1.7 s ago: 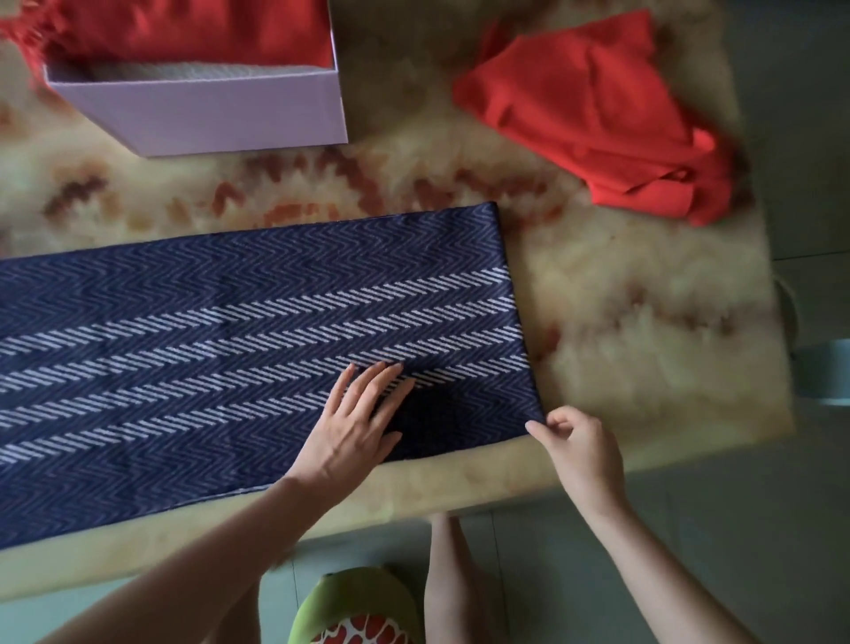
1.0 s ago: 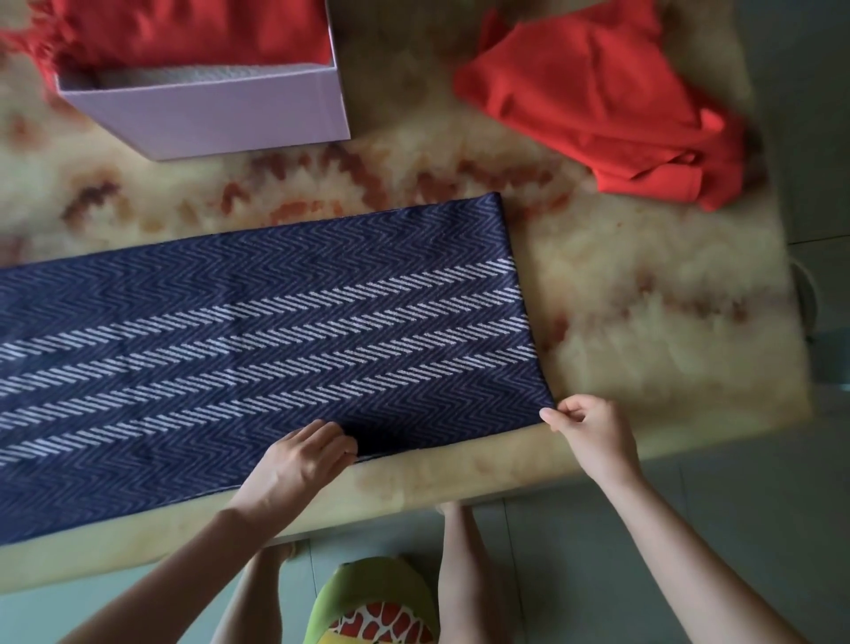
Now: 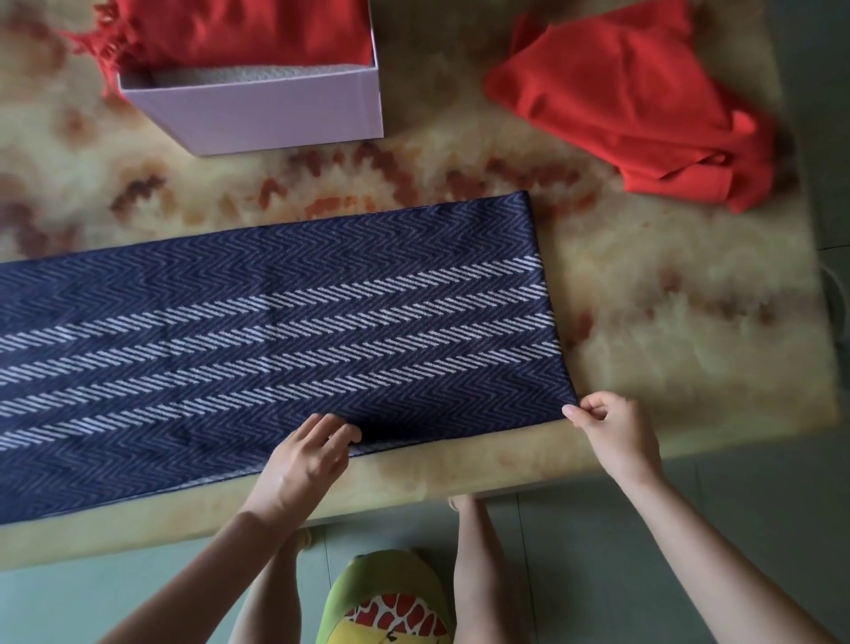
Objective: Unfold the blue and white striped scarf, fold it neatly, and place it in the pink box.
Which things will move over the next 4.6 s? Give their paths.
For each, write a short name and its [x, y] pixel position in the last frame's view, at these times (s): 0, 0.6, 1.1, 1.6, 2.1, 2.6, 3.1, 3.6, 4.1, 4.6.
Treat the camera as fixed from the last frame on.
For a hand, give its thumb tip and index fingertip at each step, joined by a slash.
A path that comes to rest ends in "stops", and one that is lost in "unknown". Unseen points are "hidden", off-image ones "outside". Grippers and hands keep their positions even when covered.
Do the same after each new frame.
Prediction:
navy scarf with white stripes: [266, 352] [265, 355] [266, 350] [277, 351] [410, 341] [424, 335] [583, 324] [545, 329] [362, 354] [278, 361]
left hand: [347, 440]/[355, 435] [360, 446]/[358, 454] [370, 414]/[339, 401] [404, 370]/[384, 318] [518, 221]/[542, 173] [551, 204]/[555, 180] [750, 171]/[762, 169] [727, 150]/[687, 164] [439, 207]/[421, 179] [218, 239]/[204, 215]
right hand: [563, 407]/[575, 416] [566, 412]/[576, 419] [567, 411]/[579, 419] [565, 378]/[577, 384] [558, 398]/[571, 394] [580, 397]/[587, 397] [784, 381]/[796, 384] [746, 390]/[761, 394] [472, 443]/[485, 438] [255, 487]/[254, 479]

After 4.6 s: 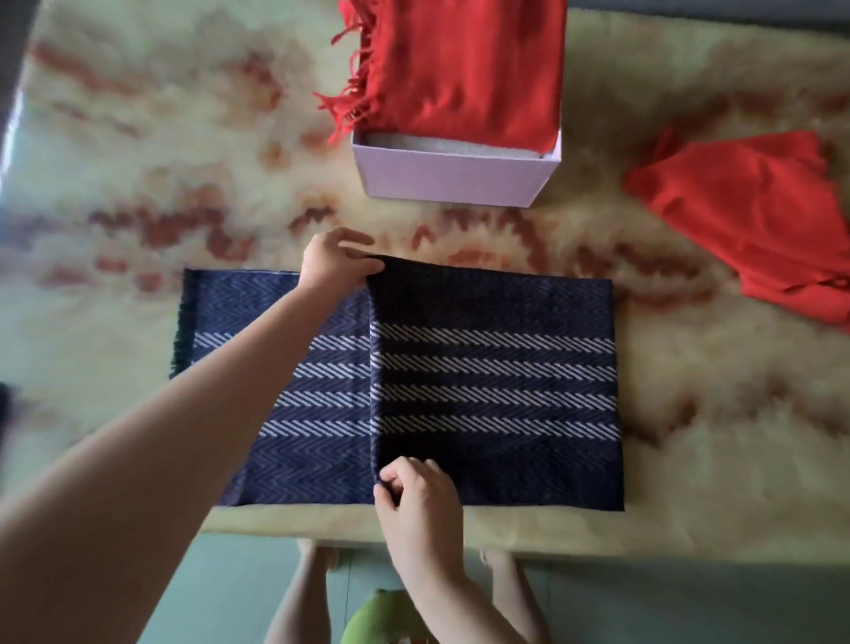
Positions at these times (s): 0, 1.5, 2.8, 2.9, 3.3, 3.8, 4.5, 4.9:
navy scarf with white stripes: [412, 388] [344, 387] [351, 386] [352, 386] [351, 391] [346, 399] [325, 389] [344, 394]
left hand: [379, 270]/[371, 248] [190, 282]/[180, 263] [189, 276]/[186, 266] [188, 276]/[185, 265] [234, 324]/[216, 283] [221, 474]/[216, 405] [512, 329]/[494, 316] [534, 310]/[486, 286]
right hand: [370, 501]/[380, 494] [165, 513]/[163, 505] [298, 283]/[309, 280] [301, 277]/[311, 277] [299, 272]/[310, 269] [292, 346]/[281, 299] [507, 481]/[518, 488] [502, 492]/[517, 507]

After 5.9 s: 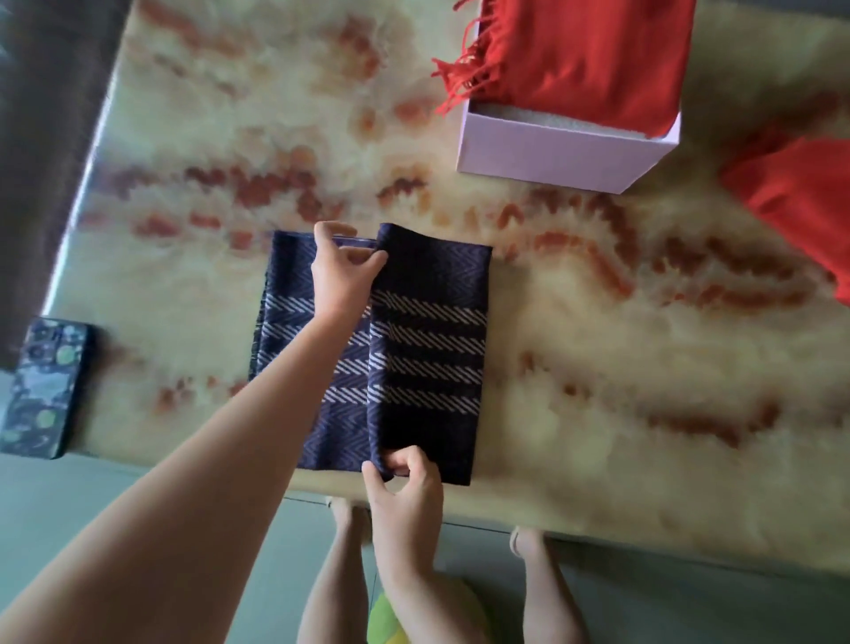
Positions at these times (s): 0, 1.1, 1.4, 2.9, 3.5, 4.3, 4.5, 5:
navy scarf with white stripes: [379, 356] [344, 349] [342, 348] [344, 349] [344, 349] [342, 349] [337, 349] [333, 320]
left hand: [385, 255]/[354, 236] [274, 258]/[249, 239] [269, 255]/[253, 240] [314, 341]/[304, 291] [273, 429]/[279, 380] [260, 437]/[258, 433] [251, 437]/[232, 429] [247, 350]/[226, 319]
right hand: [364, 463]/[379, 468] [240, 462]/[250, 457] [237, 467]/[239, 471] [375, 317]/[398, 251] [382, 454]/[389, 396] [398, 459]/[415, 417] [400, 460]/[408, 416] [412, 383]/[401, 355]

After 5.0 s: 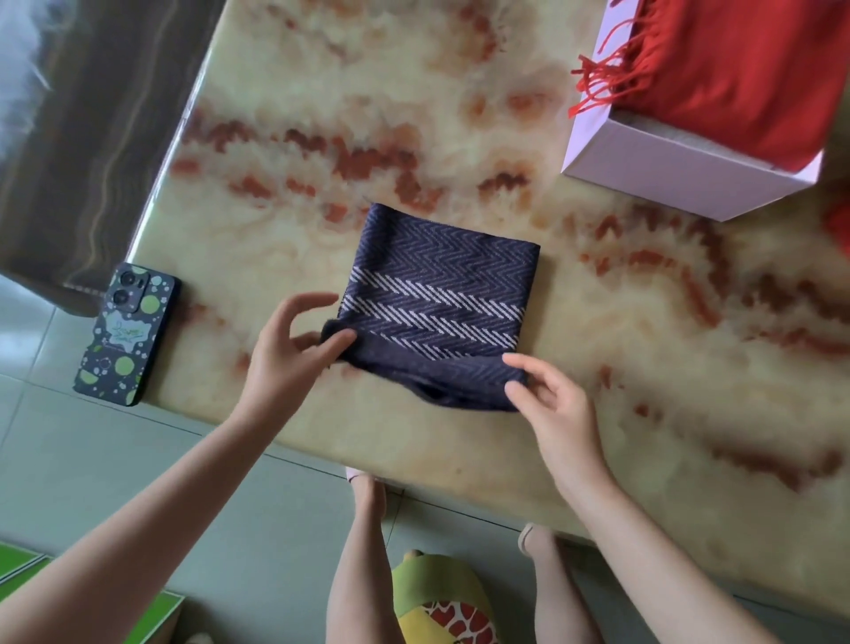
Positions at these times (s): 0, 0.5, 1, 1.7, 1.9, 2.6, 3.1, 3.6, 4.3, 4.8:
navy scarf with white stripes: [436, 312] [449, 269] [450, 268] [451, 270] [454, 268] [447, 271] [441, 283] [462, 287] [808, 20] [741, 52]
left hand: [352, 330]/[337, 297] [406, 245]/[373, 183] [376, 259]/[359, 239] [385, 202]/[373, 204] [421, 245]/[413, 198] [382, 266]/[375, 220] [380, 272]/[375, 236] [397, 282]/[419, 234] [709, 6]/outside [650, 24]/outside
right hand: [507, 386]/[503, 358] [515, 267]/[538, 252] [518, 300]/[536, 288] [530, 249]/[550, 243] [485, 279]/[521, 233] [506, 296]/[539, 267] [507, 310]/[520, 272] [526, 311]/[530, 254] outside [803, 92]/outside

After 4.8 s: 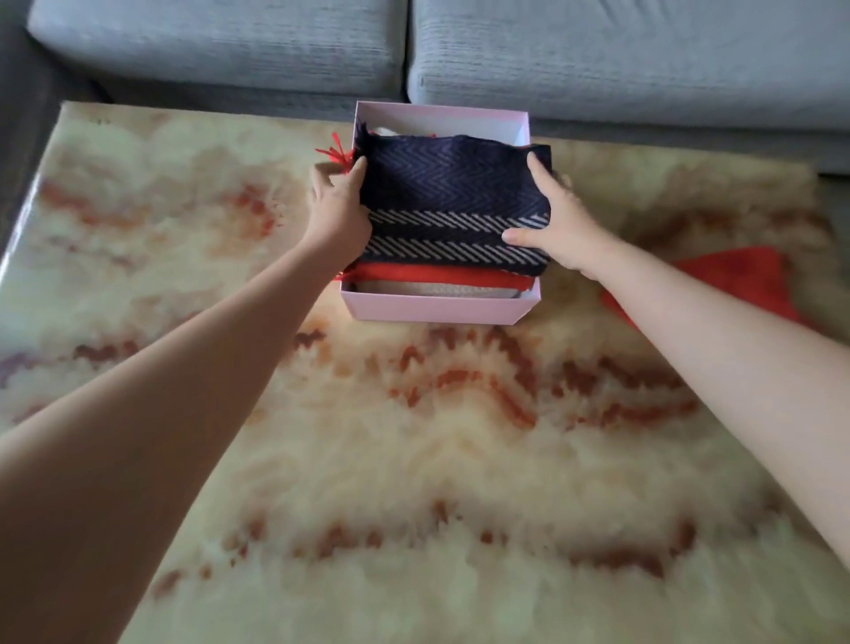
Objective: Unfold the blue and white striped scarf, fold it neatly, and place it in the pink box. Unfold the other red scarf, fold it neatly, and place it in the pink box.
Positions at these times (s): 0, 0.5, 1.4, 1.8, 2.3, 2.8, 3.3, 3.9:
navy scarf with white stripes: [452, 203] [444, 211] [434, 197] stops
crumpled red fringed scarf: [730, 281] [730, 281] [730, 281] [730, 281] [724, 323] [747, 383] [666, 420] [665, 427]
left hand: [353, 209]/[358, 151] [414, 238]/[407, 184] [556, 270]/[559, 232] [659, 340]/[664, 305] [693, 363]/[684, 329] [722, 371]/[675, 333] [579, 435]/[588, 429] [624, 418]/[630, 380]
right hand: [499, 232]/[530, 153] [467, 252]/[494, 167] [648, 321]/[682, 283] [776, 387]/[821, 341] [784, 384]/[823, 352] [700, 485]/[719, 493] [759, 454]/[793, 432] [721, 426]/[743, 392]

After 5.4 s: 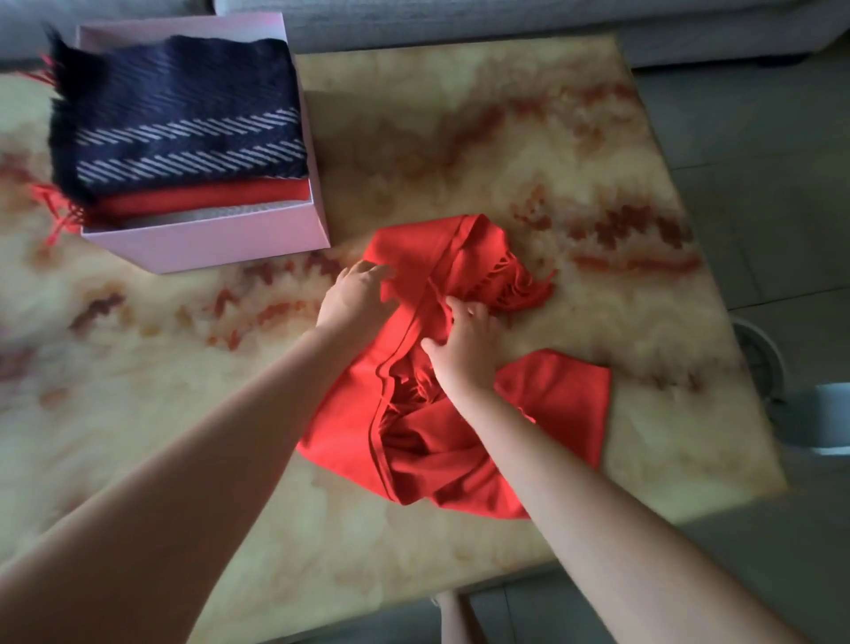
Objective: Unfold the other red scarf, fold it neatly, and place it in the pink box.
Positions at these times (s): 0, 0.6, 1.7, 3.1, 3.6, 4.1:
crumpled red fringed scarf: [432, 392] [439, 392] [518, 345] [502, 377] [442, 355] [344, 392]
left hand: [396, 297]/[394, 267] [420, 262]/[421, 246] [429, 303]/[434, 286] [366, 311]/[367, 318] [177, 365]/[189, 358] outside
right hand: [425, 340]/[449, 301] [499, 445]/[515, 433] [509, 360]/[514, 337] [392, 310]/[397, 326] [562, 294]/[565, 302] [519, 316]/[527, 282]

